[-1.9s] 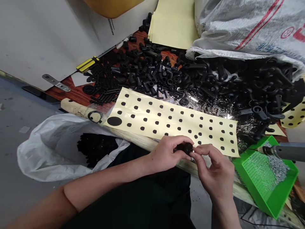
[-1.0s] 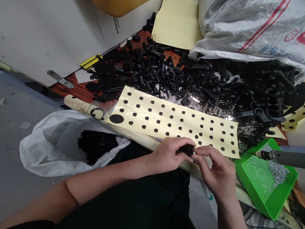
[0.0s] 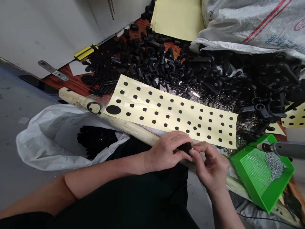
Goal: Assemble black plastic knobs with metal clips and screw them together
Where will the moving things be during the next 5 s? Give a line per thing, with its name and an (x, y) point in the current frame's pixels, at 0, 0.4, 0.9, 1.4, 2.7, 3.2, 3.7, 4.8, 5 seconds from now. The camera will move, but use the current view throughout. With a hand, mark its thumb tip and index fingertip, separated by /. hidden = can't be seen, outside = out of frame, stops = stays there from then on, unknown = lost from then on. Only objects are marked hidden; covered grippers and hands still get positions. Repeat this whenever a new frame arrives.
black plastic knob with stem: (185, 148) (184, 144) (184, 141) (185, 138) (188, 142) (189, 147) stops
left hand: (192, 152)/(195, 145) (189, 150)/(192, 143) (189, 148)/(193, 141) (184, 147)/(196, 135) (187, 146)/(188, 146) (185, 149)/(189, 148) stops
right hand: (192, 149)/(193, 154) (190, 145)/(190, 151) (196, 144)/(196, 148) (188, 145)/(193, 136) (191, 146)/(192, 142) (196, 143)/(192, 146) (197, 149)/(198, 134) (195, 148)/(191, 151) (199, 153)/(197, 138)

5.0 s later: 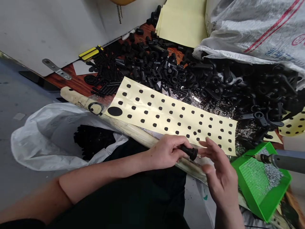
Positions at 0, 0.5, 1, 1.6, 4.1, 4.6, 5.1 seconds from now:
black plastic knob with stem: (190, 152) (190, 152) (191, 153) (193, 148) (213, 150) (224, 152) (212, 147)
black plastic lever with ring end: hidden hidden hidden hidden (217, 86) (200, 145) (200, 146)
left hand: (185, 153)/(191, 153) (186, 154)/(191, 153) (186, 154)/(191, 152) (195, 149)/(191, 150) (215, 96)/(213, 95) (206, 154)/(207, 145) (205, 153)/(205, 135)
right hand: (199, 158)/(197, 143) (192, 161)/(198, 144) (189, 160)/(195, 145) (196, 157)/(203, 142) (221, 153)/(221, 153) (228, 157)/(235, 156) (217, 154)/(222, 152)

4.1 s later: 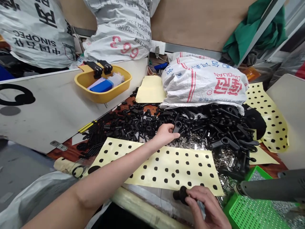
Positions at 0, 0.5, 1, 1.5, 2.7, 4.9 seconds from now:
black plastic knob with stem: (182, 195) (186, 194) (183, 191) (181, 193) (189, 208) (207, 201)
black plastic lever with ring end: (177, 128) (171, 191) (174, 193) (173, 194) (183, 209) (195, 215)
gray electric screwdriver: (276, 190) (276, 190) (276, 190) (276, 190) (276, 190) (297, 182)
left hand: (179, 136)/(176, 135) (177, 202)/(178, 189) (177, 201)/(180, 177) (178, 197)/(180, 178) (185, 214)/(192, 196) (204, 202)/(215, 210)
right hand: (189, 196)/(189, 196) (192, 200)/(193, 197) (187, 199)/(186, 195) (189, 208)/(190, 196) (192, 209)/(190, 199) (288, 200)/(279, 182)

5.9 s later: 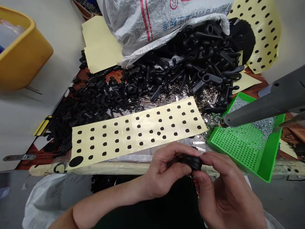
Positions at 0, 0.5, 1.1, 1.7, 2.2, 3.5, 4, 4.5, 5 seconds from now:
black plastic knob with stem: (193, 163) (188, 156) (192, 151) (194, 147) (199, 146) (202, 143) stops
black plastic lever with ring end: (186, 161) (183, 167) (184, 165) (188, 164) (192, 165) (197, 159) (193, 150) stops
gray electric screwdriver: (272, 102) (272, 102) (272, 102) outside outside hidden (286, 161) (275, 154) (284, 146)
left hand: (191, 166)/(201, 155) (186, 150)/(193, 149) (193, 144)/(195, 149) (201, 149)/(196, 147) (207, 147)/(201, 147) (207, 146)/(205, 145) (205, 148)/(204, 141) (206, 148)/(205, 143) (205, 149)/(203, 142)
right hand: (200, 166)/(201, 158) (190, 169)/(198, 158) (258, 143)/(290, 122) (290, 123)/outside outside unknown

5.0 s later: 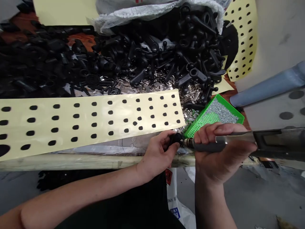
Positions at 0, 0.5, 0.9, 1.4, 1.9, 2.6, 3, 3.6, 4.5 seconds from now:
black plastic knob with stem: (178, 139) (178, 138) (177, 137) (178, 138) (179, 139) (180, 142) (180, 142) (179, 141) (148, 133)
black plastic lever with ring end: (170, 142) (171, 141) (172, 140) (172, 140) (173, 142) (172, 146) (172, 146) (172, 147) (139, 143)
gray electric screwdriver: (255, 143) outside outside outside outside (263, 164) (257, 159) (249, 148) (234, 97)
left hand: (179, 143)/(179, 136) (181, 142)/(180, 134) (181, 142)/(178, 134) (181, 142)/(179, 135) (182, 144)/(180, 134) (180, 146)/(181, 139) (180, 148)/(183, 141) (178, 148)/(180, 137) (152, 148)/(151, 125)
right hand: (245, 142)/(217, 135) outside/(280, 152) (299, 152)/(271, 149) (292, 151)/(269, 148) outside/(281, 150) unknown

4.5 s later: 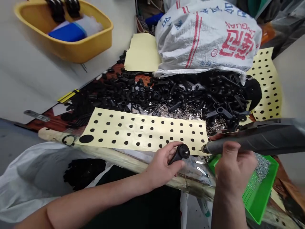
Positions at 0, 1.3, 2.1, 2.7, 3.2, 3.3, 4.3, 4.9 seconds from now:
black plastic knob with stem: (183, 151) (171, 150) (116, 150) (60, 156) (69, 155) (70, 158) (83, 142) (149, 143)
black plastic lever with ring end: (175, 158) (163, 156) (108, 158) hidden hidden hidden (74, 145) (144, 149)
gray electric screwdriver: (262, 140) (244, 136) hidden hidden hidden hidden hidden hidden
round black adhesive pad: (86, 139) (86, 139) (86, 139) (86, 139) (85, 141) (79, 141) (100, 141) (156, 143)
left hand: (187, 165)/(185, 146) (173, 161)/(176, 146) (120, 158)/(125, 146) (49, 158)/(78, 145) (57, 157)/(83, 146) (56, 157)/(78, 150) (80, 153)/(102, 131) (149, 149)/(153, 139)
right hand: (229, 138)/(217, 139) (173, 153)/(170, 144) (122, 151)/(126, 148) (88, 140)/(95, 145) (82, 142)/(91, 144) (76, 144)/(86, 146) (102, 145)/(107, 145) (154, 145)/(169, 135)

